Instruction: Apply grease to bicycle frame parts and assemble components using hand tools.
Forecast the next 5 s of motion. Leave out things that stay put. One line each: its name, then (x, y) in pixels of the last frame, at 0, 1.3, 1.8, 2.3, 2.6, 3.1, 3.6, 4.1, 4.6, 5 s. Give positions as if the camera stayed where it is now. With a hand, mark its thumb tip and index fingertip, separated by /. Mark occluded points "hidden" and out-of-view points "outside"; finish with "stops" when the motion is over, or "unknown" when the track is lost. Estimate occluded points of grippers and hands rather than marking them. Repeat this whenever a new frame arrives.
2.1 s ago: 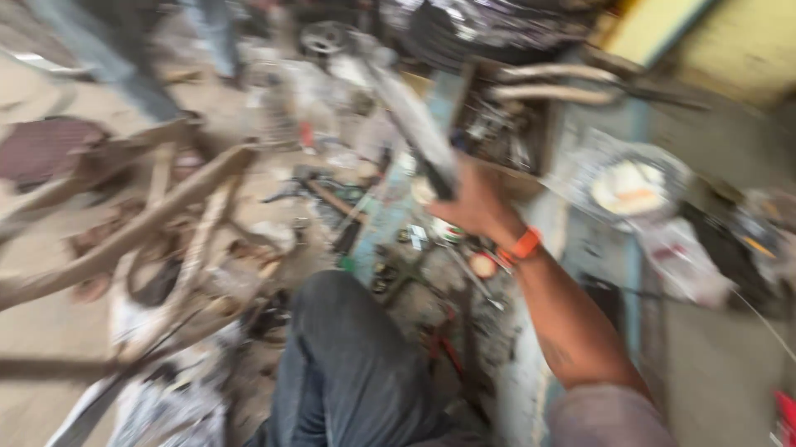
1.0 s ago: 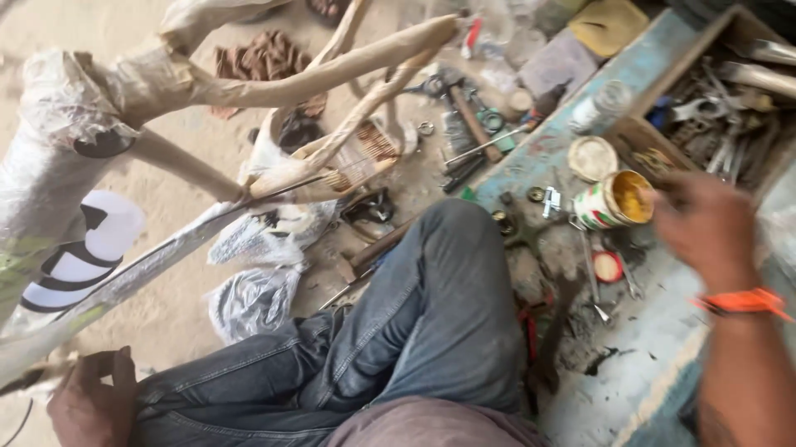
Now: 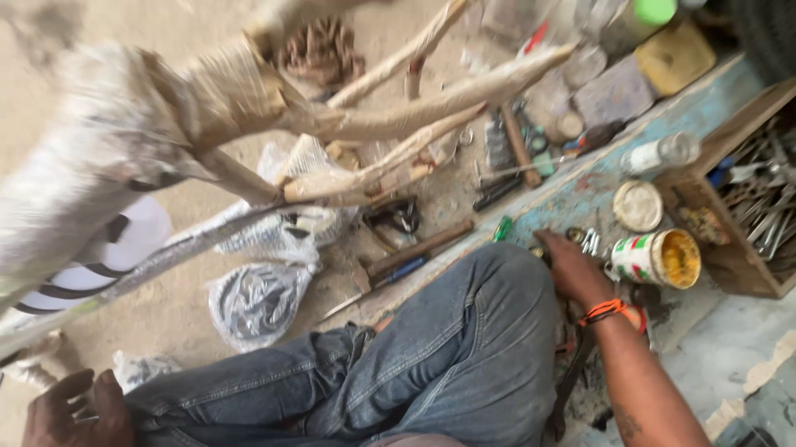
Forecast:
small dark metal bearing cup: (532, 255) (395, 274) (374, 277) (358, 279) (342, 315) (338, 298) (347, 311) (484, 267) (661, 294) (649, 288)
left hand: (101, 385)/(84, 390) (369, 426)/(331, 373) (349, 304)/(353, 291) (311, 345)/(326, 349) (294, 390)/(319, 352) (315, 363)/(325, 324) (334, 393)/(332, 346) (345, 407)/(311, 332) (322, 344)/(312, 316) (296, 348)/(286, 324)
right hand: (539, 265)/(538, 230) (406, 287)/(382, 281) unknown

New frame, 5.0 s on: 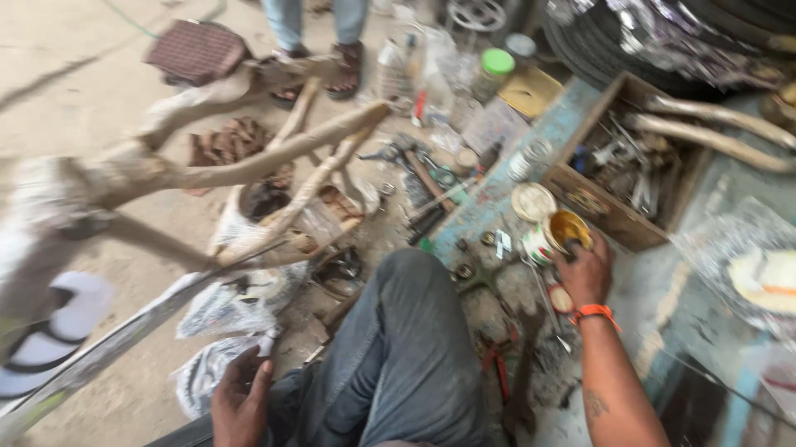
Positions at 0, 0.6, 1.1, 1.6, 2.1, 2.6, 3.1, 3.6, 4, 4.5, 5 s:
small dark metal bearing cup: (571, 247) (569, 255) (568, 257) (578, 259) (587, 266) (567, 256) (550, 261) (509, 230) (485, 216) (479, 210) (479, 207)
right hand: (552, 253)/(570, 243) (547, 258)/(568, 250) (552, 259)/(567, 252) (577, 264)/(580, 249) (575, 269)/(592, 260) (553, 267)/(569, 258) (530, 267)/(546, 262) (518, 222)/(512, 227) (482, 205)/(490, 206) (478, 212)/(494, 206) (478, 252)/(491, 235)

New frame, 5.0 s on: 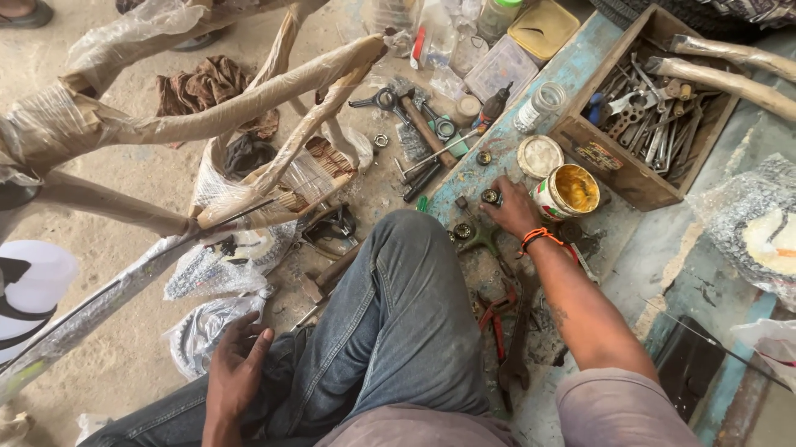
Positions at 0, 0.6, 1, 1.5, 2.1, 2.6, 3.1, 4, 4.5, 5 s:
small dark metal bearing cup: (491, 196) (515, 191) (502, 192) (515, 194) (531, 189) (563, 195) (577, 200) (603, 208) (583, 216) (565, 223)
right hand: (481, 206)/(496, 187) (495, 190)/(511, 177) (490, 198)/(504, 168) (494, 195)/(506, 182) (517, 189)/(525, 185) (575, 184)/(567, 185) (601, 205)/(590, 207) (577, 206)/(598, 196) (612, 205)/(607, 203) (589, 208)/(566, 214)

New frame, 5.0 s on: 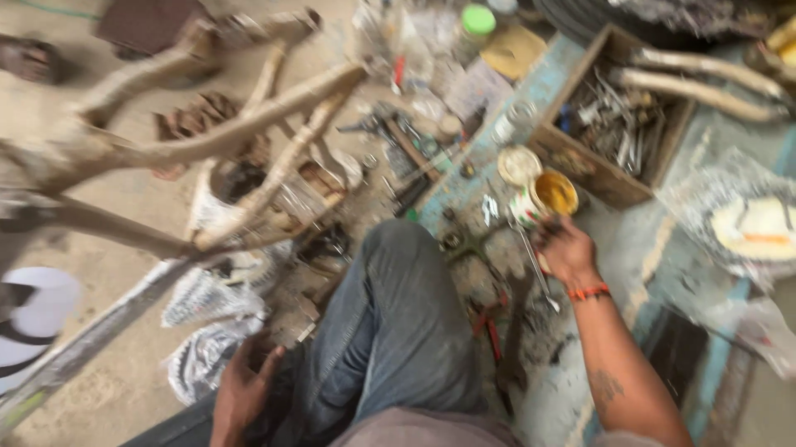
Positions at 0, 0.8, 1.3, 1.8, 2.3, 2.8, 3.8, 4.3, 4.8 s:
small dark metal bearing cup: (547, 228) (477, 199) stops
small dark metal bearing cup: (453, 241) (453, 241) (457, 240) (522, 214) (580, 206) (570, 215) (498, 211) (467, 217) (467, 217)
right hand: (568, 213)/(547, 220) (469, 210)/(477, 203) (453, 252)/(457, 232) (507, 210)/(515, 208) (590, 191)/(581, 195) (550, 225)/(571, 216) (492, 218)/(497, 213) (471, 229)/(478, 214) (445, 241)/(443, 238)

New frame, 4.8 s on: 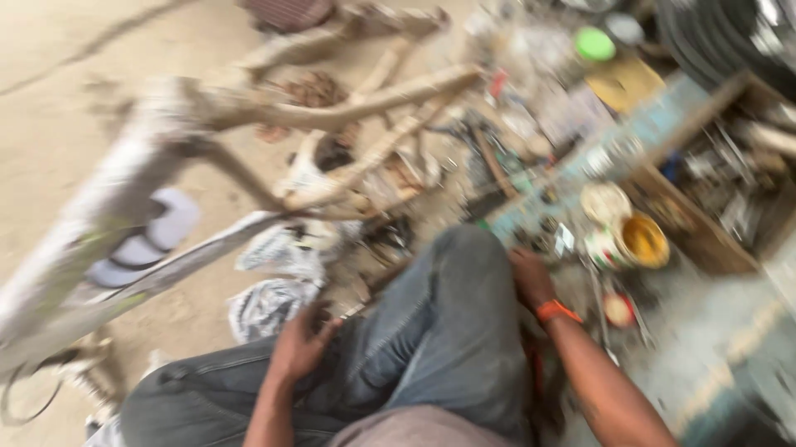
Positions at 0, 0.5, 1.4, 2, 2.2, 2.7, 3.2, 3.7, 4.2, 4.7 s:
small dark metal bearing cup: hidden hidden (652, 277) (650, 284) (648, 286) (651, 280) (611, 259) (572, 239) (536, 219) (527, 212)
right hand: (505, 264)/(504, 260) (655, 241)/(662, 255) (641, 275)/(648, 279) (669, 272)/(663, 269) (668, 274)/(660, 274) (670, 270)/(658, 264) (670, 260)/(655, 263) (670, 262)/(667, 274) (528, 220)/(532, 217) (624, 220)/(582, 226)

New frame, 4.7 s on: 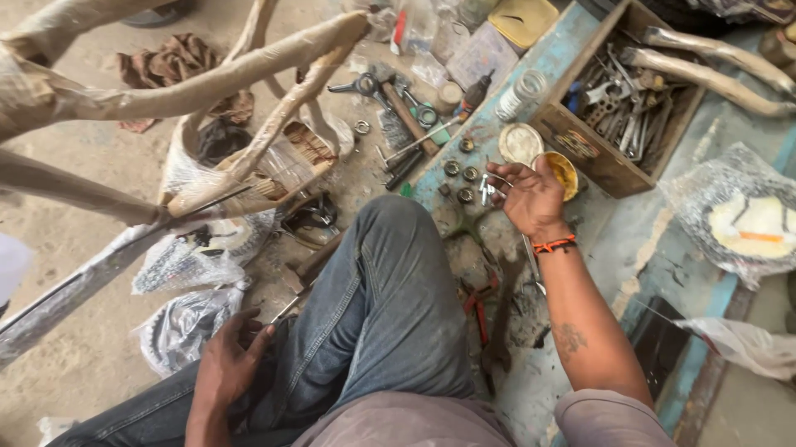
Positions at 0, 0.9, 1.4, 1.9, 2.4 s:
wrapped bicycle frame: (25, 99) (25, 99) (25, 99) (219, 127) (189, 151)
left hand: (271, 330)/(254, 312) (208, 334)/(187, 317) (130, 359)/(128, 348) (155, 345)/(163, 332) (152, 338)/(175, 322)
right hand: (545, 157)/(507, 170) (516, 240)/(530, 221) (247, 237)/(243, 220) (281, 151)/(278, 145) (224, 127)/(219, 137)

